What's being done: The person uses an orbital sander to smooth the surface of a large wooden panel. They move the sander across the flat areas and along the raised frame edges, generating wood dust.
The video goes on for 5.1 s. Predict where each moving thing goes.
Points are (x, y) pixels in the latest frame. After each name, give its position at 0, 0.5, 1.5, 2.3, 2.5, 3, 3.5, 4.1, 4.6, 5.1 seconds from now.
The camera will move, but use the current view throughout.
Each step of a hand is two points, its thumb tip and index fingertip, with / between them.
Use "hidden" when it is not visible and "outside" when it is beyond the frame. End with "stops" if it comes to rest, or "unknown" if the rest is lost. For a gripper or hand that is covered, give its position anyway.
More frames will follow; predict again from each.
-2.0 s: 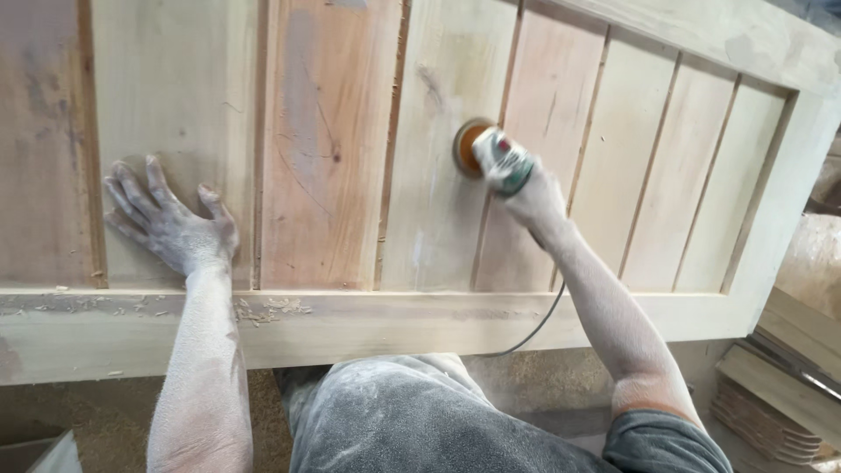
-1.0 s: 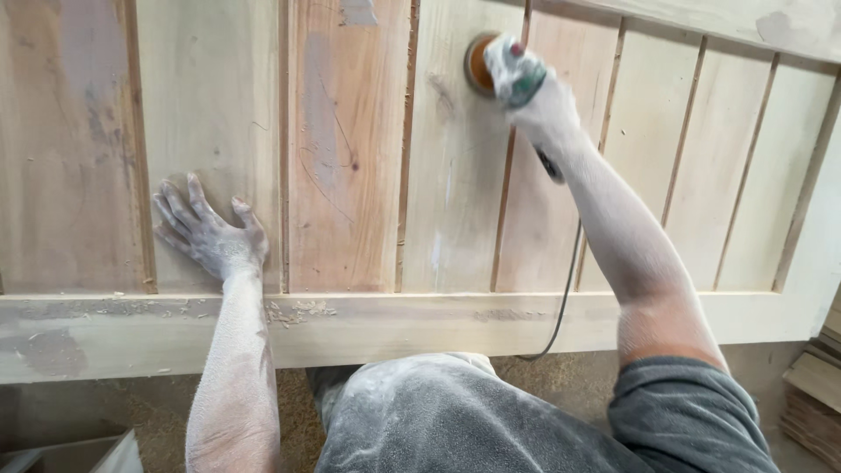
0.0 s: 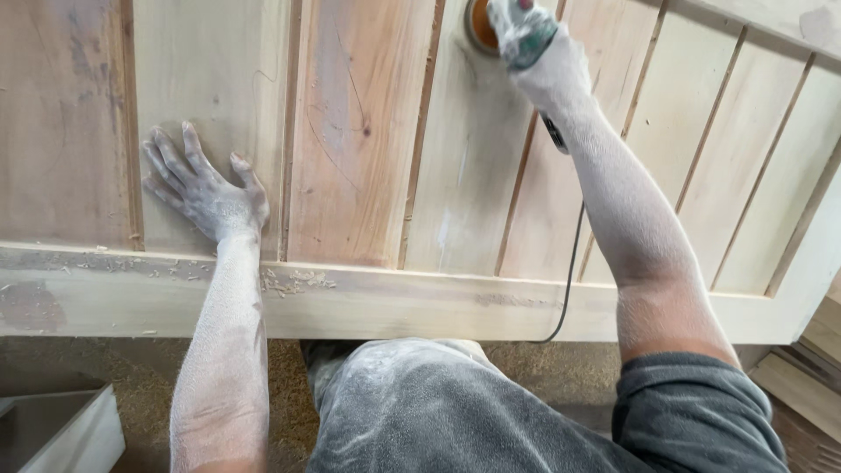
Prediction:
green corded sander with orange disc: (522, 32) (461, 147) (528, 76) (516, 67) (471, 188) (480, 220) (453, 257) (552, 143) (491, 211) (556, 111)
right hand: (511, 70)/(532, 35) (479, 172)/(499, 130) (518, 119)/(531, 85) (509, 112)/(538, 71) (477, 215)/(499, 184) (492, 247)/(509, 220) (469, 278)/(486, 251) (536, 177)/(560, 149) (502, 237)/(520, 210) (543, 142)/(574, 111)

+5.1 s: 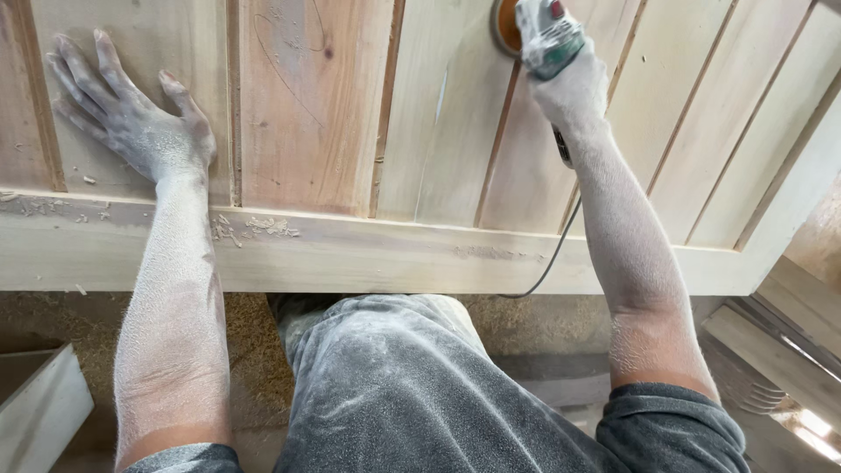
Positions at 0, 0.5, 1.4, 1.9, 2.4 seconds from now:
green corded sander with orange disc: (547, 37) (479, 171) (520, 45) (468, 186) (526, 58)
left hand: (163, 68)/(98, 33) (162, 68)/(96, 34) (161, 68)/(94, 36) (163, 68)/(90, 35) (166, 138)/(109, 87)
right hand: (531, 74)/(567, 37) (480, 181)/(510, 154) (507, 78)/(536, 41) (484, 210)/(503, 185) (512, 104)/(543, 62)

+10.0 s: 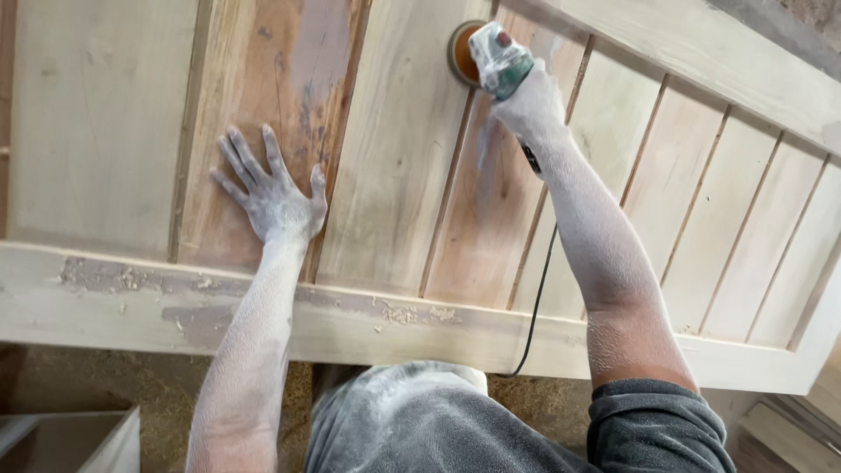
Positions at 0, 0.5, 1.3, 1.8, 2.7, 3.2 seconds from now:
green corded sander with orange disc: (497, 60) (486, 9) (540, 28) (566, 42) (534, 33) (605, 64)
right hand: (501, 108)/(530, 78) (491, 60)/(524, 22) (534, 76)/(570, 35) (557, 85)/(590, 46) (536, 76)/(572, 34) (584, 99)/(608, 74)

